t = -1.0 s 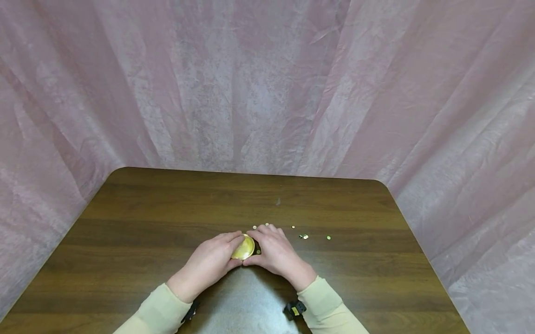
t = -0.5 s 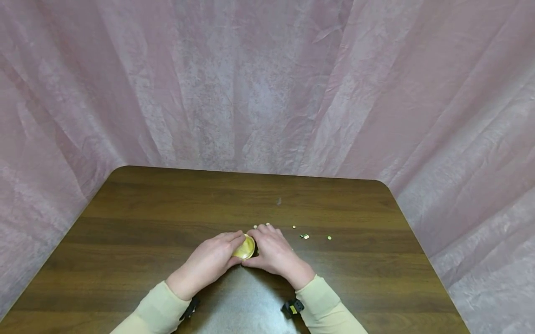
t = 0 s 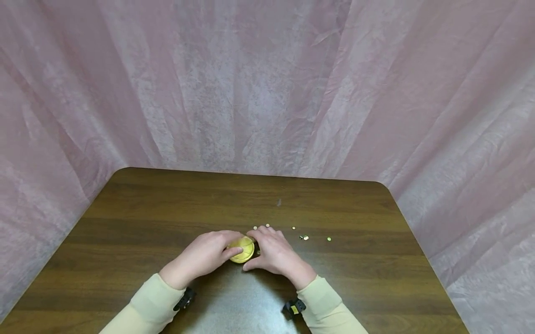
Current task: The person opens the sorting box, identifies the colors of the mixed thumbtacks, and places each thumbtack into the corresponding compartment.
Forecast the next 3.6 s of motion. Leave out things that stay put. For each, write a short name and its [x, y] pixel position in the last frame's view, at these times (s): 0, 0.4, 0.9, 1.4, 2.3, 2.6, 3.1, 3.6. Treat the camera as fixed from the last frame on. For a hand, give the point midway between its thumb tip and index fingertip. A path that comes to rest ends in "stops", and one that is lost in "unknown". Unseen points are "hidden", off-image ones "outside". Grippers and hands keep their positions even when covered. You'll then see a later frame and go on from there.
left hand: [240, 245] [240, 237] [239, 223] [233, 228] [223, 247] stops
right hand: [243, 250] [246, 251] [245, 253] [246, 251] [257, 227] [252, 226] [253, 227] [257, 221]

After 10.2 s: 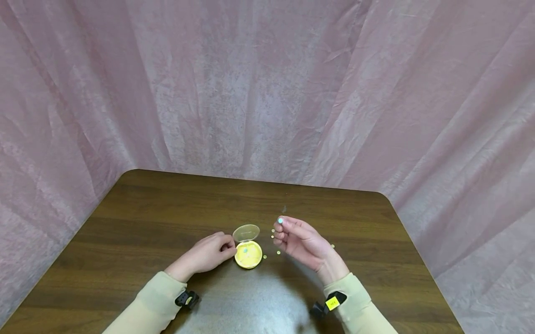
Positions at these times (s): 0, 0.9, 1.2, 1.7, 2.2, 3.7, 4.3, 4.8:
light blue thumbtack: [281, 220] [252, 244] [245, 249] [245, 252] stops
right hand: [279, 224] [253, 244] [246, 248] [244, 250] [262, 238] [272, 231] stops

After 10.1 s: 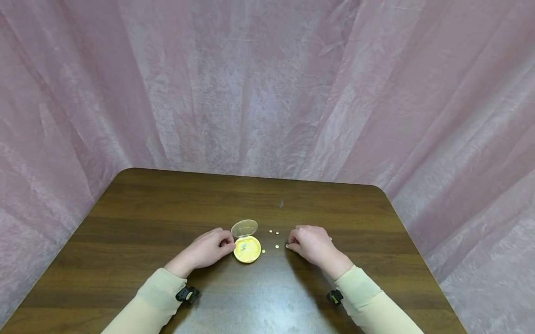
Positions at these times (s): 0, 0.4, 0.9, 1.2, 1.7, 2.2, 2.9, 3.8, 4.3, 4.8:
light blue thumbtack: [288, 246] [287, 246] [287, 245] [284, 243] [279, 236] [280, 230] [283, 227] [249, 240] [245, 244] [241, 248]
right hand: [288, 245] [288, 246] [289, 244] [286, 242] [278, 238] [279, 234] [281, 232] [248, 239] [246, 243] [260, 238]

